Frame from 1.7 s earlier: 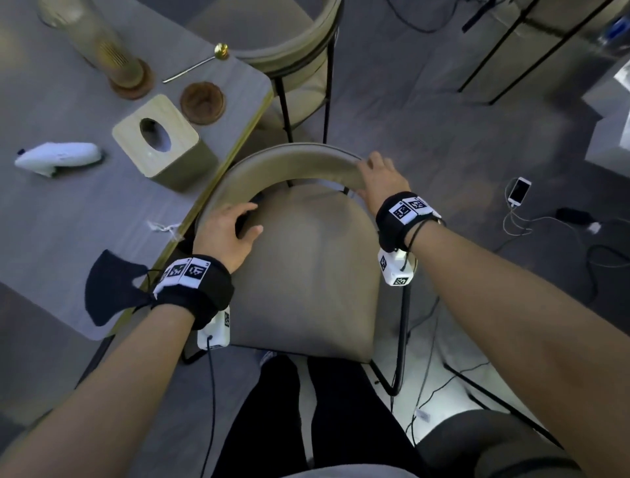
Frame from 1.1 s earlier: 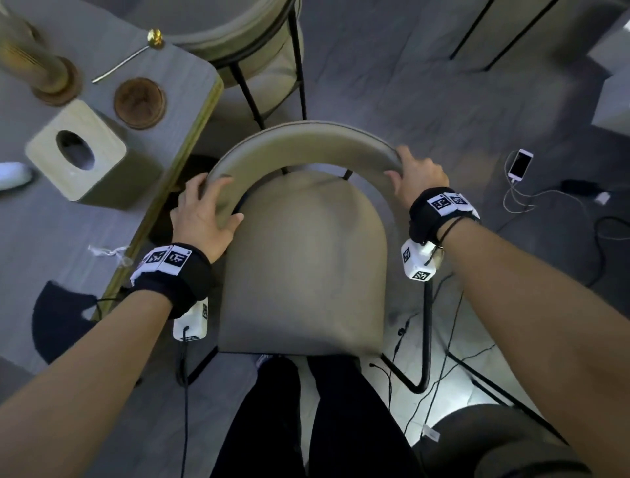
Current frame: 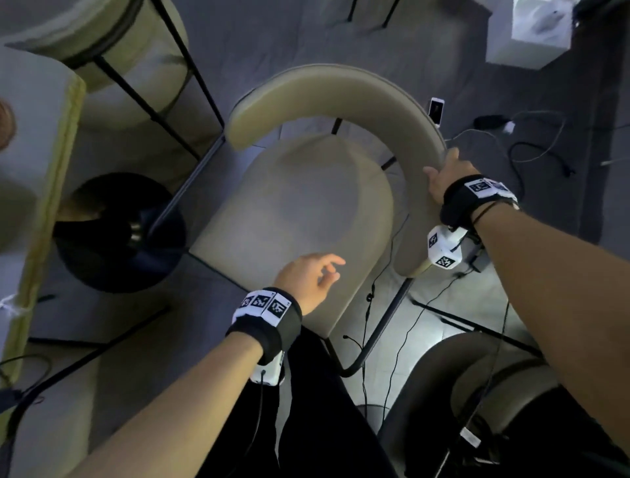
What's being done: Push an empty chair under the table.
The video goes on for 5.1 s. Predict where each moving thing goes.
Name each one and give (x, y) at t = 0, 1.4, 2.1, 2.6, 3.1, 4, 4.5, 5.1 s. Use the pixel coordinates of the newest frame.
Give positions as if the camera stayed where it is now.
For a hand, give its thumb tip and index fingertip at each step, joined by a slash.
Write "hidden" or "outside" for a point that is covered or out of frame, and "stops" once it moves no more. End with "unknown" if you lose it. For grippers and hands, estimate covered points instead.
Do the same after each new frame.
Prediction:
empty beige chair with black frame: (315, 202) (315, 190) (274, 206) (232, 249) (227, 255) (219, 266) (187, 284) (188, 261)
left hand: (332, 272)/(342, 262) (410, 290)/(395, 286) (290, 316)/(275, 329) (189, 362)/(187, 378) (293, 359)/(276, 347) (262, 389)/(263, 358) (207, 428)/(194, 390) (190, 396)/(180, 365)
right hand: (431, 168)/(455, 158) (431, 165)/(442, 162) (371, 232)/(386, 237) (295, 332)/(336, 343) (338, 301)/(320, 282) (334, 316)/(328, 288) (288, 349)/(263, 338) (300, 270)/(273, 281)

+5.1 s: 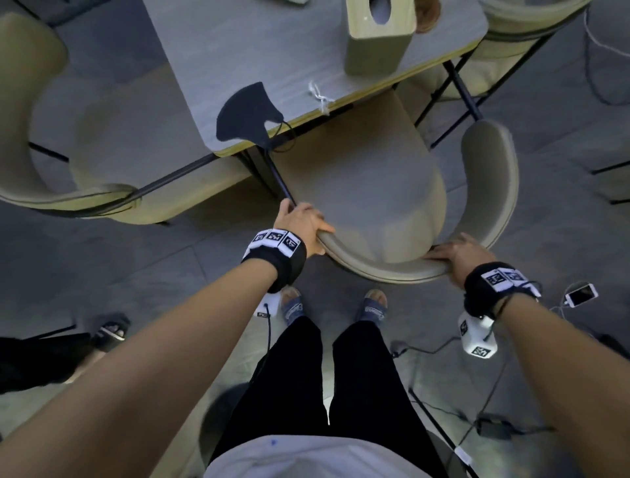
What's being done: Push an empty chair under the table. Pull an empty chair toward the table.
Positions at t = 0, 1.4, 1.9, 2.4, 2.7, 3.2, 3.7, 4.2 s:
empty beige chair with black frame: (374, 187) (365, 197) (380, 209) (377, 205) (359, 200) stops
left hand: (323, 252)/(333, 231) (302, 251)/(303, 232) (219, 193)/(204, 158) (217, 198)/(202, 166) (279, 206)/(267, 182) (495, 202)/(489, 174) (594, 119)/(587, 96) (576, 3)/outside
right hand: (453, 268)/(421, 255) (320, 292)/(330, 269) (292, 250)/(299, 232) (285, 251)/(297, 227) (338, 254)/(343, 239) (551, 233)/(538, 211) outside outside

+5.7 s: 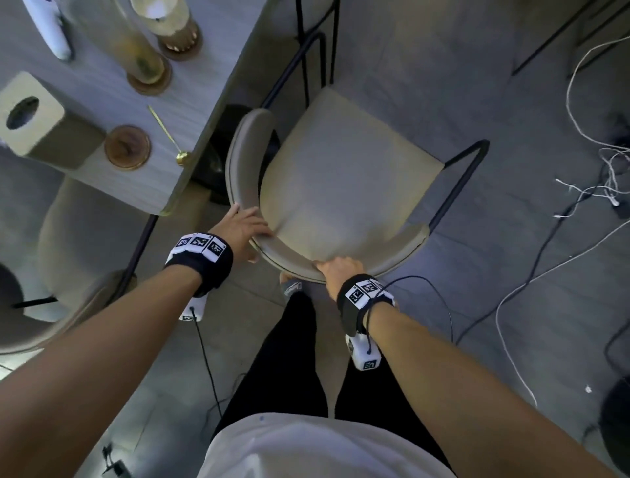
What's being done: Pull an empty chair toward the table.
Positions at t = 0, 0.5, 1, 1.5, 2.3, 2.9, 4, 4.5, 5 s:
empty beige chair with black frame: (335, 182) (425, 198) (442, 205) (406, 216) (305, 197) (303, 184) (304, 191) stops
left hand: (257, 259)/(272, 231) (364, 268)/(381, 246) (395, 271)/(409, 253) (384, 300)/(400, 289) (313, 282)/(324, 260) (319, 267)/(332, 246) (377, 259)/(362, 240) (396, 260)/(376, 236) (391, 249)/(385, 219)
right hand: (334, 274)/(311, 259) (508, 273)/(470, 267) (496, 295)/(469, 282) (487, 300)/(450, 292) (407, 226)/(378, 232) (404, 208)/(377, 216) (401, 231)/(380, 219) (420, 211)/(404, 200) (418, 176)/(406, 175)

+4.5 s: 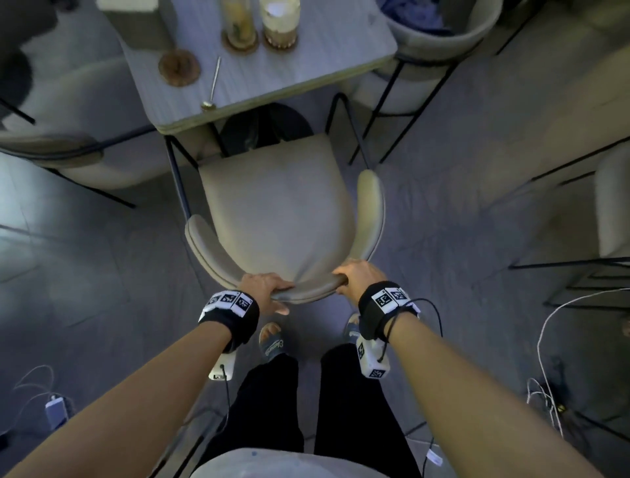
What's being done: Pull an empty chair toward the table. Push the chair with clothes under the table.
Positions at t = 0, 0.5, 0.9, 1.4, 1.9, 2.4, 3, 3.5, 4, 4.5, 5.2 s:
beige chair with purple clothes: (423, 44) (423, 44) (423, 44) (423, 44) (423, 44) (423, 44) (412, 27) (433, 25) (451, 27) (454, 25) (457, 37)
left hand: (289, 311)/(294, 283) (295, 301)/(311, 276) (411, 190)/(415, 179) (443, 87)/(446, 83) (453, 40)/(453, 39) (445, 29)/(439, 16) (397, 48)/(398, 43) (442, 47)/(440, 40) (463, 53)/(460, 45) (459, 45)/(457, 46) (518, 63)/(505, 59)
right hand: (337, 291)/(334, 274) (357, 265)/(351, 259) (455, 175)/(444, 172) (498, 83)/(490, 80) (509, 35)/(499, 36) (488, 33)/(477, 24) (461, 55)/(445, 52) (506, 45)/(489, 42) (536, 41)/(512, 45) (520, 54)/(508, 54) (557, 26)/(533, 37)

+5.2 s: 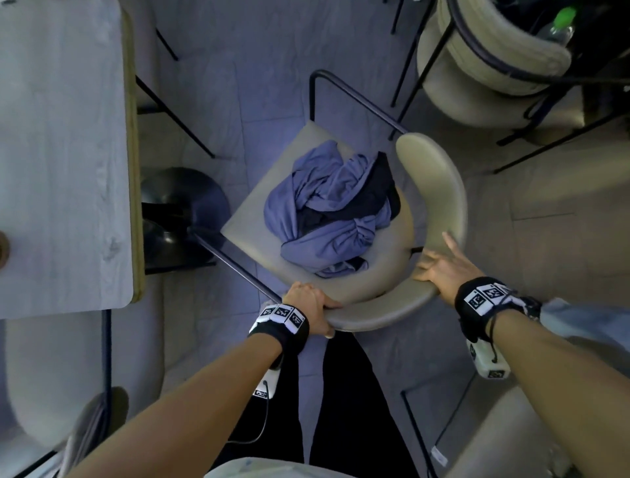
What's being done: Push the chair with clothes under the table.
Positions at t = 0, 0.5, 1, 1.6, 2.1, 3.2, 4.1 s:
beige chair with purple clothes: (340, 217) (327, 189) (323, 184) (315, 185) (295, 179) (268, 209) (252, 187)
left hand: (332, 334)/(342, 303) (377, 292)/(362, 263) (354, 287)/(350, 254) (355, 282)/(344, 254) (337, 271)/(328, 239) (289, 309)/(272, 303) (247, 281)/(244, 277)
right hand: (435, 281)/(407, 275) (433, 195)/(419, 183) (404, 218)/(408, 195) (405, 214)/(403, 203) (385, 184)/(375, 184) (350, 210)/(345, 207) (329, 188)/(328, 188)

